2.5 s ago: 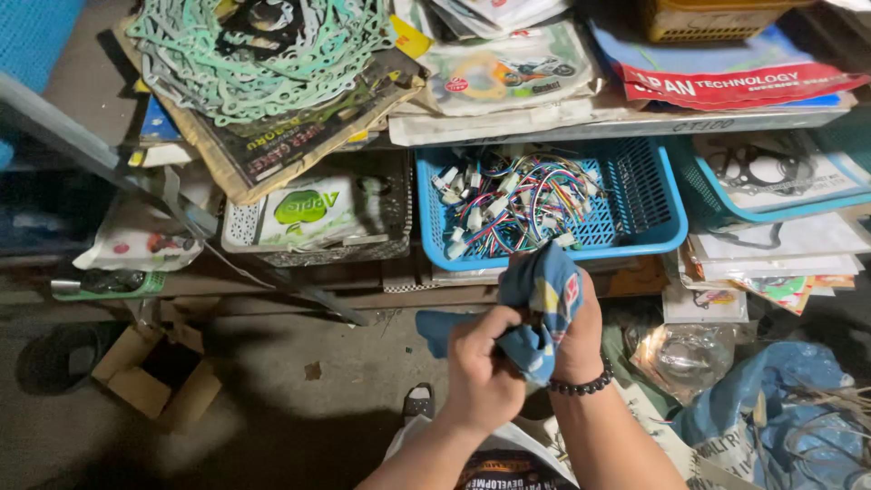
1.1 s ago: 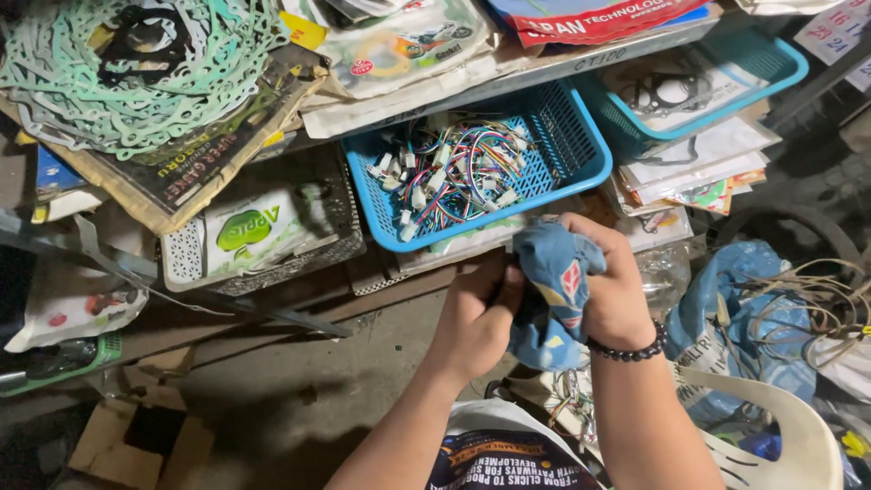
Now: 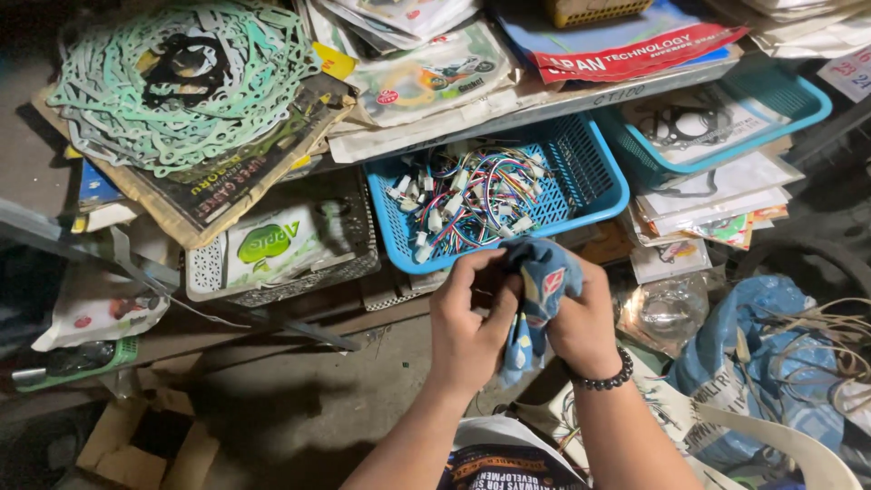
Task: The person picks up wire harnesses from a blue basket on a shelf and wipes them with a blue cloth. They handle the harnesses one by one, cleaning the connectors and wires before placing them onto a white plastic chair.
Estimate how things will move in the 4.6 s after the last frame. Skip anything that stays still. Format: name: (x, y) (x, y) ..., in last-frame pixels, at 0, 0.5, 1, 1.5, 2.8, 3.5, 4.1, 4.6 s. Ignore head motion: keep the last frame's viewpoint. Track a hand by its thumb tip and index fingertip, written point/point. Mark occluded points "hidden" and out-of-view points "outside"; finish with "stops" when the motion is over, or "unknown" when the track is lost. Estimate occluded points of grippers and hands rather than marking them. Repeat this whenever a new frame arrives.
blue patterned cloth: (539, 297) (545, 288) (548, 300) (542, 319) (550, 332) (534, 328) (578, 332) (688, 404)
wire harness with white connector: hidden hidden hidden (523, 261) (532, 297) (487, 268) (453, 226) hidden
left hand: (514, 285)/(506, 252) (511, 258)/(511, 227) (538, 264)/(543, 246) (517, 254)/(535, 252) (533, 274)/(537, 280) (482, 271)/(491, 259) (466, 233)/(425, 198) (676, 332)/(676, 324)
right hand: (523, 287)/(522, 285) (533, 280)/(537, 286) (531, 289)/(541, 306) (535, 290)/(555, 321) (556, 305)/(569, 323) (533, 322)/(532, 322) (590, 303)/(574, 298) (711, 371)/(705, 385)

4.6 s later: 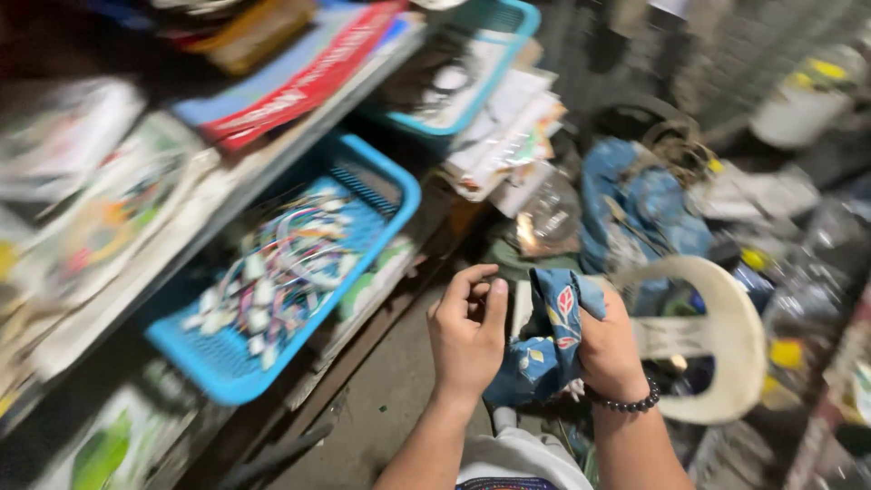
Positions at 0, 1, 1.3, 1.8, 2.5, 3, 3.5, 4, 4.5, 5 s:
blue patterned cloth: (550, 333) (574, 329) (566, 331) (590, 310) (664, 276) (529, 273) (456, 279) (368, 340) (333, 334) (359, 313)
wire harness with white connector: hidden (556, 303) (551, 310) (576, 298) (635, 262) (496, 276) (369, 302) (286, 295) (247, 291) (270, 327)
left hand: (498, 282)/(498, 272) (558, 306)/(555, 301) (552, 312)/(551, 311) (582, 297)/(584, 296) (618, 270)/(616, 265) (500, 315)/(505, 286) (364, 358)/(374, 357) (303, 328)/(303, 329) (298, 321)/(308, 326) (249, 336)/(276, 324)
right hand: (548, 291)/(552, 307) (585, 327)/(582, 326) (573, 326)/(572, 324) (590, 308)/(586, 308) (667, 265)/(672, 242) (531, 256)/(520, 257) (445, 252)/(440, 241) (342, 326)/(336, 316) (321, 334)/(332, 345) (327, 251)/(326, 257)

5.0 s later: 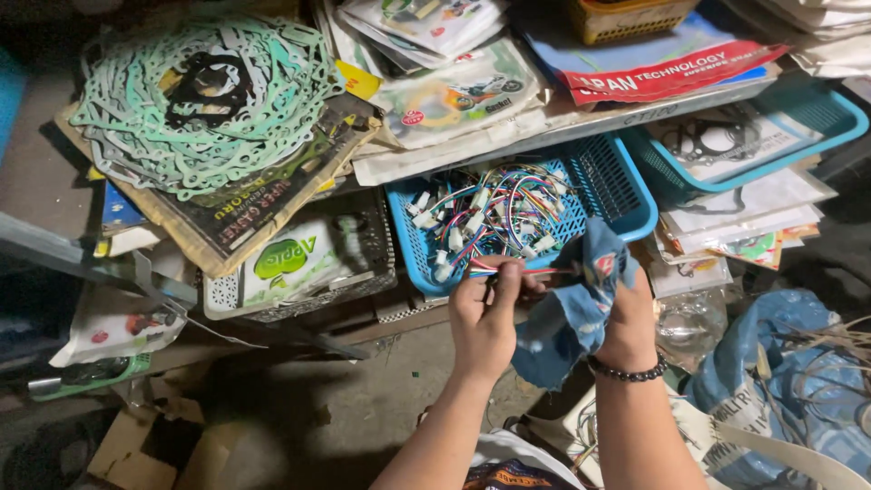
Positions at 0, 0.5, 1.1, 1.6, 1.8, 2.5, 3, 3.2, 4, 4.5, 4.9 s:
blue patterned cloth: (577, 302) (571, 285) (582, 289) (598, 300) (608, 290) (596, 318) (592, 337) (572, 346) (549, 369) (553, 346) (547, 352)
wire harness with white connector: (517, 269) (523, 277) hidden hidden hidden (570, 306) (560, 293) (553, 302) (524, 337) (538, 327) (531, 279)
left hand: (510, 267)/(523, 271) (511, 278)/(493, 250) (566, 293)/(567, 298) (568, 339)/(569, 339) (556, 337)/(580, 311) (549, 354)/(563, 311) (558, 332)/(560, 302) (566, 374)/(554, 320) (517, 371)/(530, 350) (523, 363)/(533, 355) (518, 369)/(525, 358)
right hand: (591, 250)/(580, 252) (585, 278)/(575, 266) (568, 265)/(566, 267) (602, 270)/(588, 246) (612, 268)/(592, 255) (601, 280)/(585, 263) (581, 296)/(568, 285) (572, 324)/(556, 303) (548, 329)/(529, 294) (557, 333)/(543, 318) (562, 357)/(531, 317)

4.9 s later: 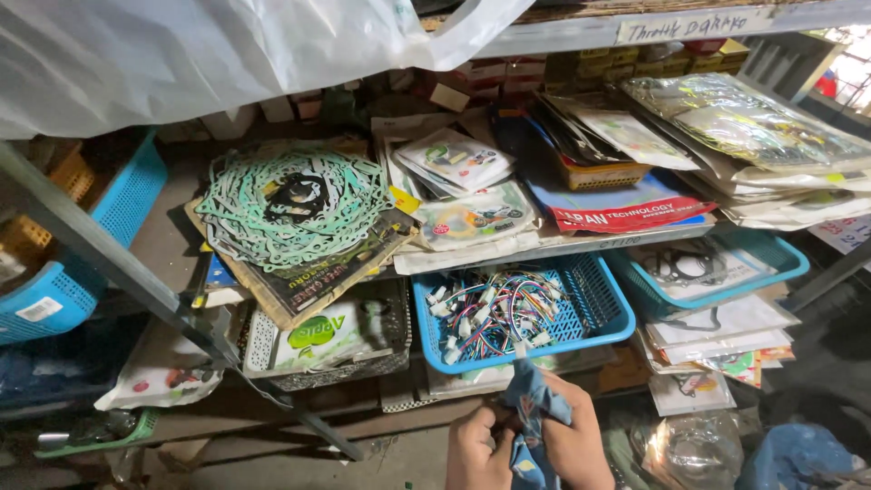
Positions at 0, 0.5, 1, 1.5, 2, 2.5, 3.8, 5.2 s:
blue patterned cloth: (533, 422) (533, 421) (553, 425) (544, 429) (542, 443) (572, 455) (534, 431) (532, 430)
wire harness with white connector: (520, 354) (512, 357) (530, 379) (523, 376) (513, 377) (539, 400) (512, 375) (522, 356)
left hand: (507, 436)/(513, 425) (521, 435)/(518, 428) (535, 447)/(535, 443) (523, 415)/(520, 428) (514, 411)/(509, 410) (518, 387)/(523, 394) (510, 426)/(507, 431) (517, 430)/(509, 432)
right hand: (546, 428)/(520, 388) (533, 388)/(533, 406) (556, 400)/(545, 404) (550, 401)/(537, 392) (548, 413)/(537, 407) (583, 416)/(581, 425) (533, 414)/(521, 399) (532, 404)/(519, 387)

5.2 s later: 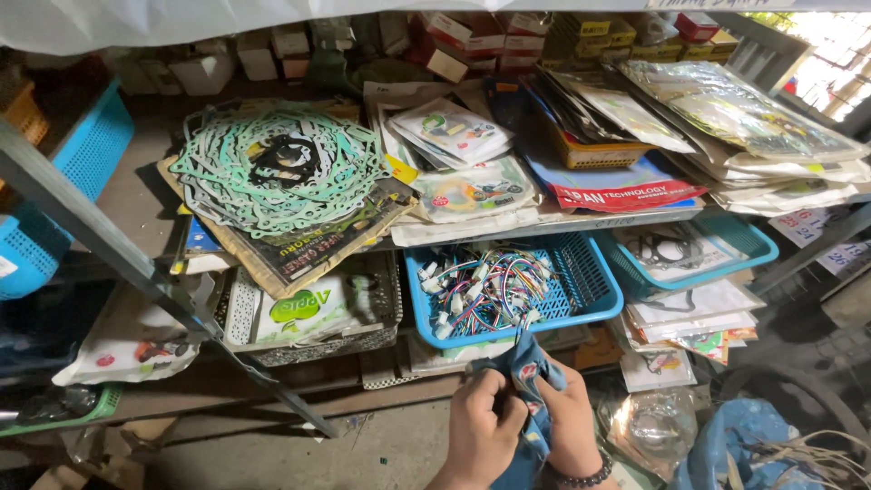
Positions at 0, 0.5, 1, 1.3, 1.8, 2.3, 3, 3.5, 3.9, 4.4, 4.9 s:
blue patterned cloth: (527, 402) (532, 398) (548, 385) (530, 403) (528, 421) (535, 414) (538, 392) (540, 391) (527, 398) (586, 376) (528, 405)
wire harness with white connector: (523, 331) (522, 346) (529, 381) (543, 343) (529, 342) (546, 344) (551, 329) (510, 378) (543, 344) (508, 351) (532, 332)
left hand: (517, 401)/(509, 403) (503, 399)/(502, 392) (511, 414)/(502, 421) (509, 418)/(517, 402) (506, 413)/(501, 415) (518, 418)/(516, 417) (516, 400)/(505, 406) (510, 390)/(499, 386) (507, 397)/(514, 415) (495, 385)/(505, 394) (507, 395)/(515, 398)
right hand: (529, 377)/(516, 360) (533, 390)/(522, 367) (562, 372)/(558, 379) (530, 397)/(519, 386) (525, 407)/(515, 368) (530, 403)/(517, 369) (546, 381)/(528, 349) (558, 377)/(548, 360) (535, 392)/(524, 371) (619, 360)/(616, 354) (527, 389)/(521, 376)

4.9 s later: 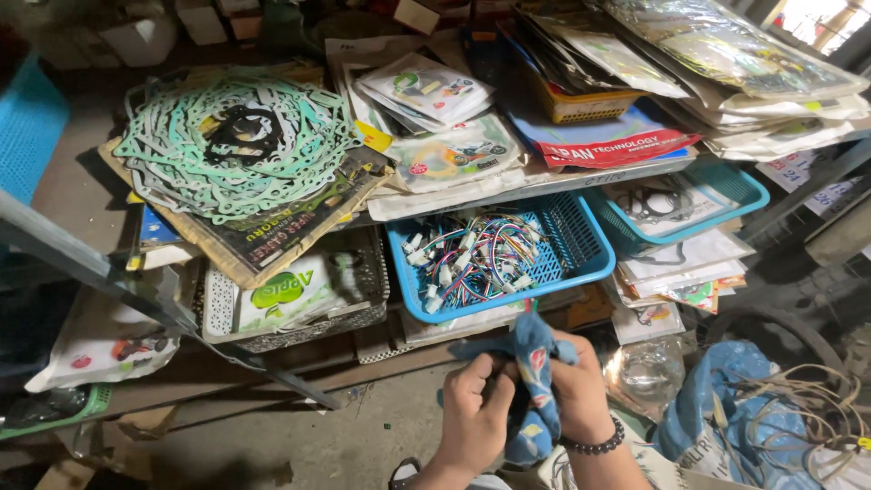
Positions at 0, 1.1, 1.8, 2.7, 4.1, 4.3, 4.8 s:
blue patterned cloth: (531, 384) (527, 396) (524, 387) (556, 371) (526, 388) (552, 366) (542, 377)
wire harness with white connector: (529, 309) (523, 316) (528, 310) (534, 355) (535, 317) (536, 352) (567, 328)
right hand: (529, 367)/(522, 355) (522, 380)/(515, 367) (527, 368)/(519, 356) (573, 348)/(568, 342) (529, 371)/(520, 362) (572, 340)/(563, 336) (548, 367)/(538, 340)

